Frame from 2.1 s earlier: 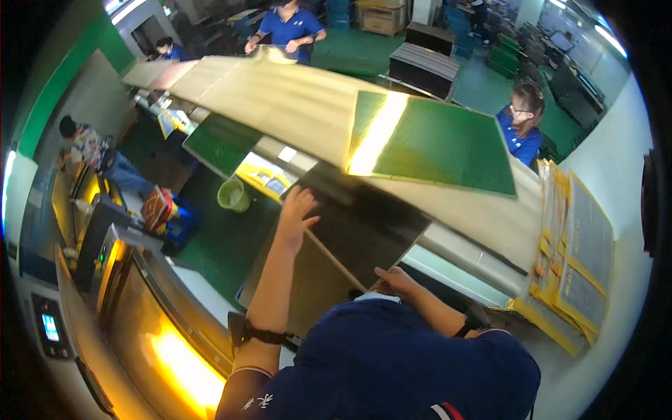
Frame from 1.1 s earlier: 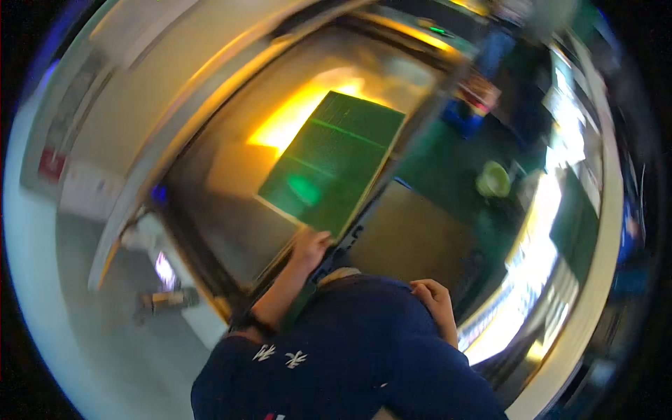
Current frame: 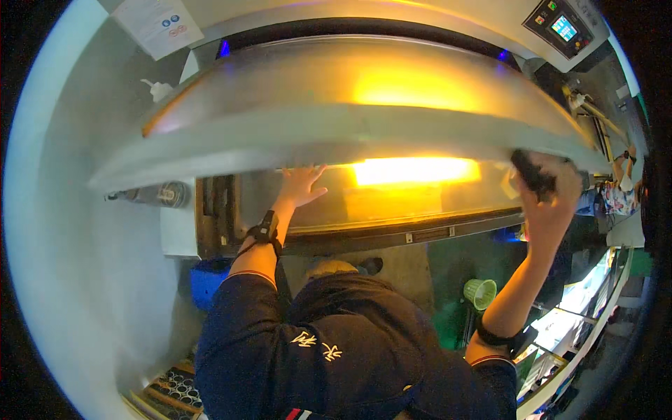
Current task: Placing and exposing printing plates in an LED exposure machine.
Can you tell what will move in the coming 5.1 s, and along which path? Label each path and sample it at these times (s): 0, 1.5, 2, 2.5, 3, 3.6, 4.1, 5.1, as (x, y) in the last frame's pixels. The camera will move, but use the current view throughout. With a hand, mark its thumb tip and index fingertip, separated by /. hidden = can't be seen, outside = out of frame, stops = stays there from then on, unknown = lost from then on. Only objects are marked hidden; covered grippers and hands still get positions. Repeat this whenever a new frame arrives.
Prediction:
yellow squeegee: hidden hidden hidden hidden hidden (428, 250) (374, 240) (325, 69)
clear exposure frame lid with handle: (362, 110) (337, 98) (381, 121) (394, 129) stops
left hand: (329, 193)/(324, 174) (340, 205)/(341, 181) (340, 205)/(334, 183) (375, 233)/(370, 214) (375, 233)/(368, 213) (371, 231)/(361, 211) (325, 258)/(334, 232) (282, 76)/(293, 62)

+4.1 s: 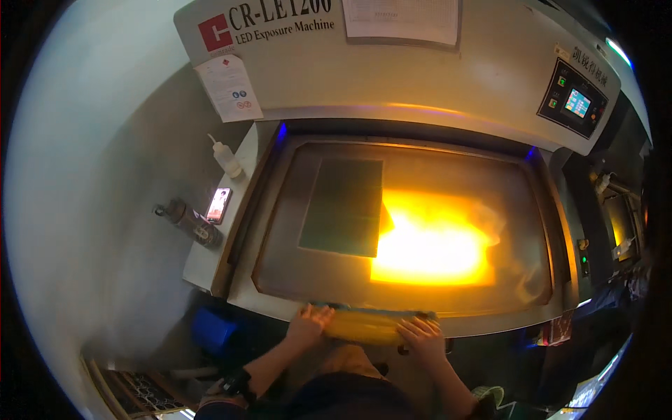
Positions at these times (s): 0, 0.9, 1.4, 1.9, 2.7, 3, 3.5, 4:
yellow squeegee: (368, 324) (361, 165) (343, 295) (367, 260) (371, 175) (351, 275) (394, 308) (438, 308)
left hand: (320, 331)/(333, 310) (323, 165)/(335, 155) (301, 296)/(317, 282) (339, 267)/(344, 250) (340, 177)/(351, 164) (320, 275)/(327, 265) (353, 320)/(364, 302) (408, 324)/(415, 306)
right hand: (406, 339)/(400, 328) (382, 171)/(376, 161) (374, 312)/(364, 296) (405, 269)/(398, 257) (405, 188)/(396, 174) (401, 277)/(388, 263) (427, 317)/(420, 299) (541, 288)/(550, 272)

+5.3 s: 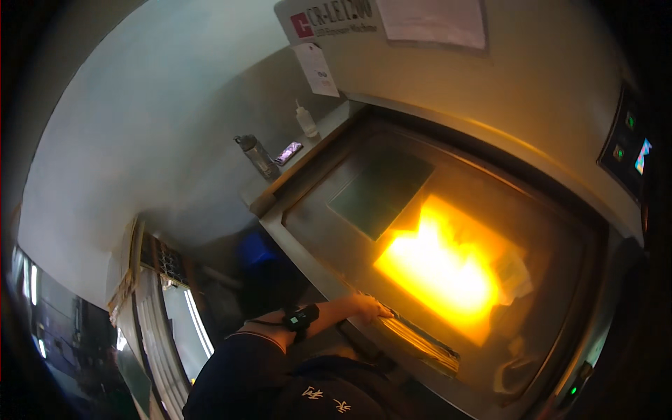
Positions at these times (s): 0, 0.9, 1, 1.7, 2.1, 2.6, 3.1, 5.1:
dark brown plate: hidden hidden hidden hidden hidden hidden (427, 151) (392, 226)
yellow squeegee: (410, 335) (369, 238) (379, 205) (378, 257) (362, 286) (362, 275) (356, 272) hidden
left hand: (364, 321)/(393, 316) (332, 229)/(350, 218) (343, 206)/(353, 194) (342, 239)/(360, 232) (322, 294)/(331, 275) (326, 271)/(344, 259) (346, 276)/(352, 258) (319, 199)/(330, 190)

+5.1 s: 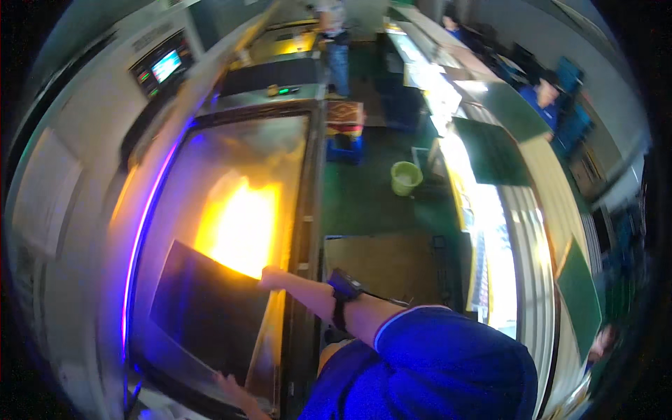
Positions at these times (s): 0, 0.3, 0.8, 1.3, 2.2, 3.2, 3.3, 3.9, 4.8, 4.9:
dark brown plate: (210, 310) (295, 295) (506, 283) (553, 216) (553, 216) hidden hidden hidden hidden hidden
green striped plate: (580, 296) (580, 296) (580, 296) (580, 296) (506, 171) (204, 356) (204, 358) (204, 358) (187, 355) (187, 355)
large green patterned plate: (509, 109) (509, 109) (509, 109) (488, 98) (487, 123) (216, 253) (216, 253) (200, 278) (188, 273) (188, 273)
clear exposure frame lid with handle: (131, 199) (131, 199) (131, 199) (131, 199) (131, 199) (131, 199) (131, 199) (131, 199) (201, 285) (199, 288)
left hand: (234, 394)/(221, 391) (259, 354)/(257, 350) (427, 257)/(425, 253) (436, 102)/(435, 108) (445, 166)/(448, 166) (227, 374)/(221, 379) (225, 378)/(218, 383) (231, 363)/(213, 365) (293, 325)/(285, 316) (262, 363)/(254, 357)
right hand: (249, 303)/(254, 302) (360, 293)/(359, 286) (485, 340)/(479, 343) (532, 289)/(544, 291) (496, 238)/(499, 217) (270, 204)/(275, 204) (264, 207)/(266, 201) (221, 249)/(207, 222) (315, 262)/(310, 248) (317, 265)/(310, 251)

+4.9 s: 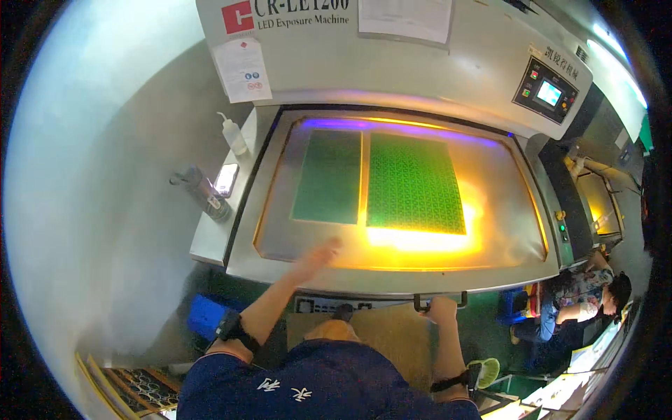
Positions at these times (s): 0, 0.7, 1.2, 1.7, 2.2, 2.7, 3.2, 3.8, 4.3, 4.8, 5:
yellow squeegee: hidden hidden hidden hidden (384, 280) (377, 291) (332, 174) (350, 123) (337, 209) (405, 245) (407, 186)
left hand: (332, 257)/(336, 249) (263, 178)/(255, 170) (353, 254)/(350, 228) (345, 253)/(344, 226) (346, 248)/(346, 224) (333, 315)/(347, 284) (309, 194)/(320, 179) (313, 129)/(323, 122) (300, 232)/(314, 213) (359, 276)/(371, 256) (375, 209)/(383, 194)
right hand: (421, 316)/(434, 310) (436, 330)/(447, 325) (420, 328)/(435, 321) (373, 294)/(378, 286) (405, 328)/(404, 320) (429, 304)/(420, 289) (384, 197)/(374, 184) (374, 140)/(367, 127) (388, 242)/(372, 224) (441, 274)/(430, 258) (449, 213)/(435, 199)

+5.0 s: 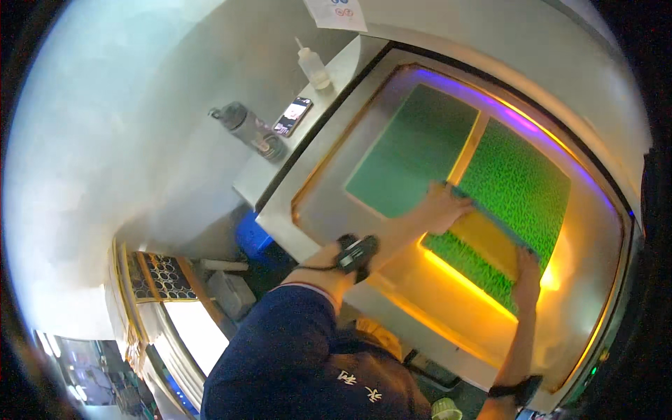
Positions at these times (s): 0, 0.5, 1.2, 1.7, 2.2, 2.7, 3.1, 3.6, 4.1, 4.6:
yellow squeegee: (485, 233) (513, 124) (479, 327) (557, 165) (529, 239) (489, 331) (498, 336) (490, 344) (505, 200) (537, 205)
left hand: (446, 222)/(464, 208) (482, 107)/(497, 104) (435, 311)/(465, 297) (526, 140)/(543, 134) (493, 226)/(513, 214) (443, 334)/(467, 313) (456, 350)/(477, 319) (449, 345)/(473, 323) (455, 192)/(470, 172) (502, 202)/(511, 190)
right hand: (520, 276)/(518, 249) (549, 170)/(542, 148) (505, 356)/(512, 333) (584, 194)/(577, 172) (547, 271)/(546, 250) (539, 365)/(550, 347) (579, 361)/(587, 358) (573, 354)/(581, 349) (490, 364)/(502, 357) (492, 368)/(506, 361)

